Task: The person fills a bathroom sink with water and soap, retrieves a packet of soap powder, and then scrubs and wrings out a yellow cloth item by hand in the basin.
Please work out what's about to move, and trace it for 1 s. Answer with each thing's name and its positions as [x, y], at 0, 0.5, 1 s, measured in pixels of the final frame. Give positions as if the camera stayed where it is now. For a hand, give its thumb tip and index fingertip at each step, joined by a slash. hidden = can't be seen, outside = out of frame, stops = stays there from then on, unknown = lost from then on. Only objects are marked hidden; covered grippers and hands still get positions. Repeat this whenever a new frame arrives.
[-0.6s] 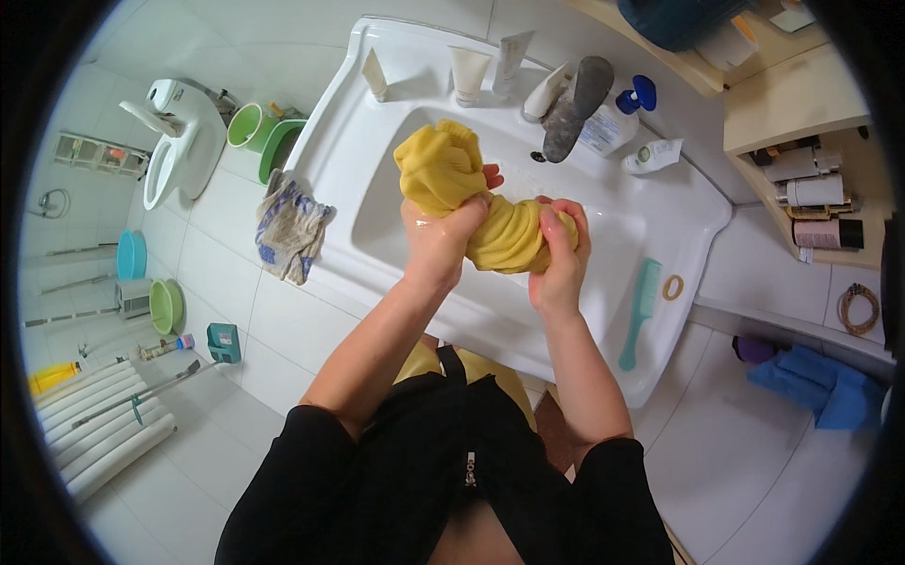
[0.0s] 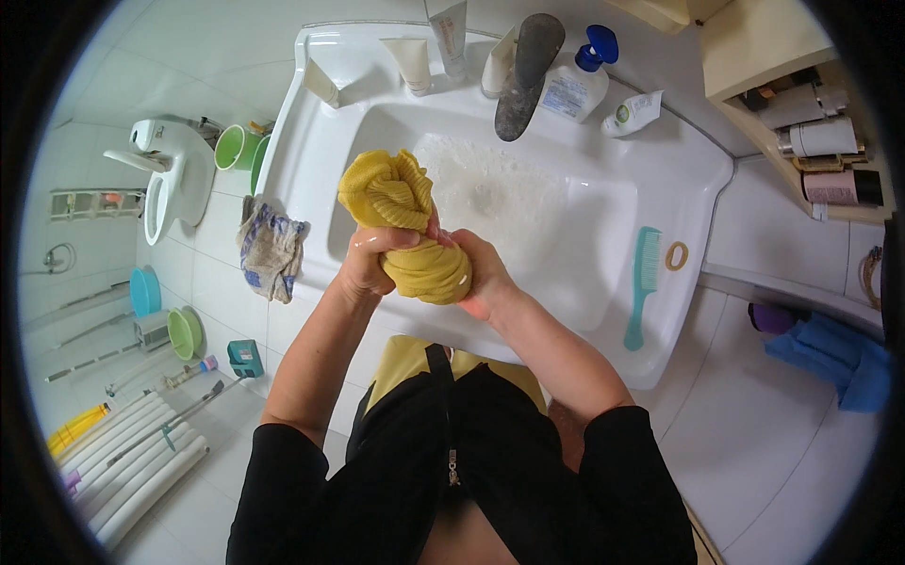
yellow cloth: [406, 234] [386, 255] [302, 242]
left hand: [414, 238]/[431, 206] [374, 235]/[388, 227] [245, 247]/[282, 213]
right hand: [449, 235]/[431, 239] [445, 232]/[441, 231] [346, 225]/[361, 205]

